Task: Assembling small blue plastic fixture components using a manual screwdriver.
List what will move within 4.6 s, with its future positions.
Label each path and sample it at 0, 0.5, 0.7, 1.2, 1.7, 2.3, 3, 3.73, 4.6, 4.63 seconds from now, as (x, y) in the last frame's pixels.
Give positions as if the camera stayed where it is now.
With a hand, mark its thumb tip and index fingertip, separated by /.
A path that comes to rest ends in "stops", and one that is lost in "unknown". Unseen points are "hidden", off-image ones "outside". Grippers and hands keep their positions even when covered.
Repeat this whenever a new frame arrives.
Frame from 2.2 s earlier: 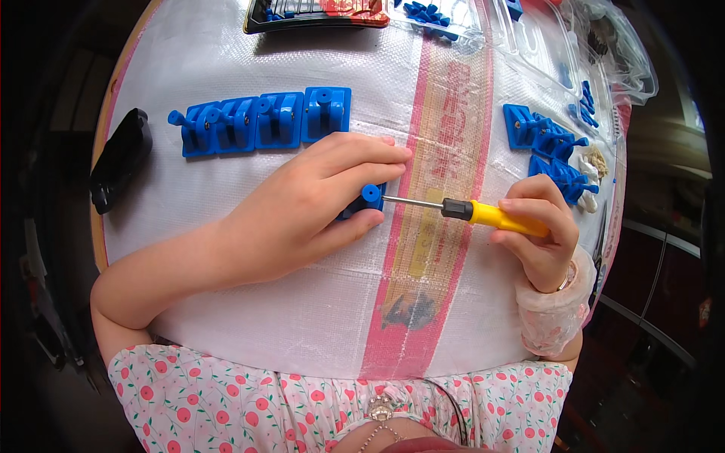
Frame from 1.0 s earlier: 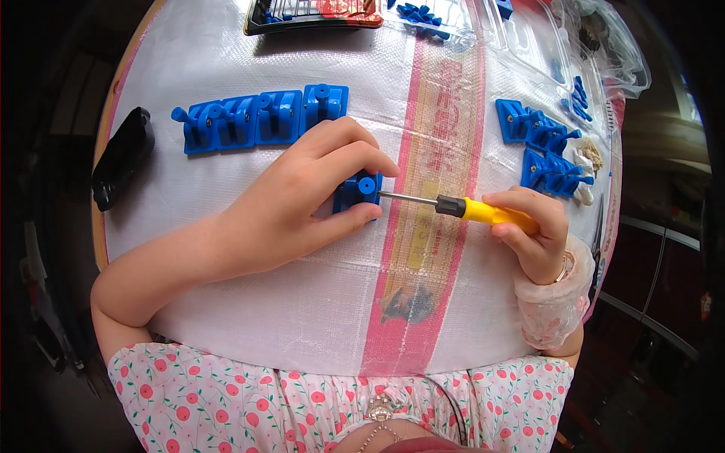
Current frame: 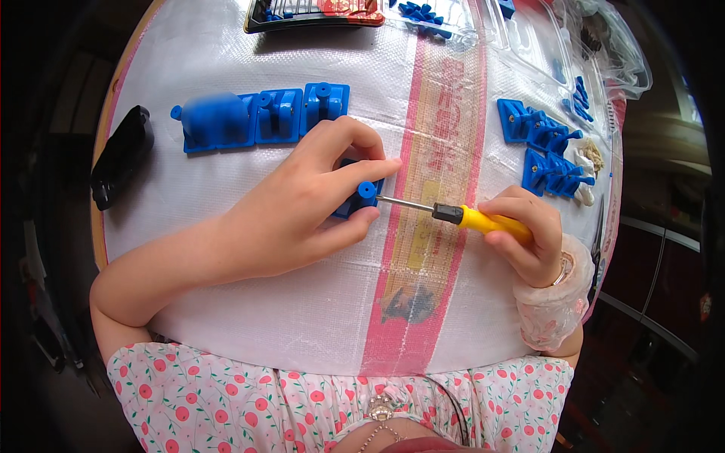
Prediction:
blue plastic fixture with post: (361, 196) (364, 199) (366, 202) (368, 202) (370, 208) (373, 207) (374, 204) (375, 201) stops
left hand: (358, 210)/(401, 169) (356, 216)/(399, 172) (356, 218)/(401, 175) (355, 220)/(404, 161) (355, 226)/(403, 158) (347, 219)/(398, 158) unknown

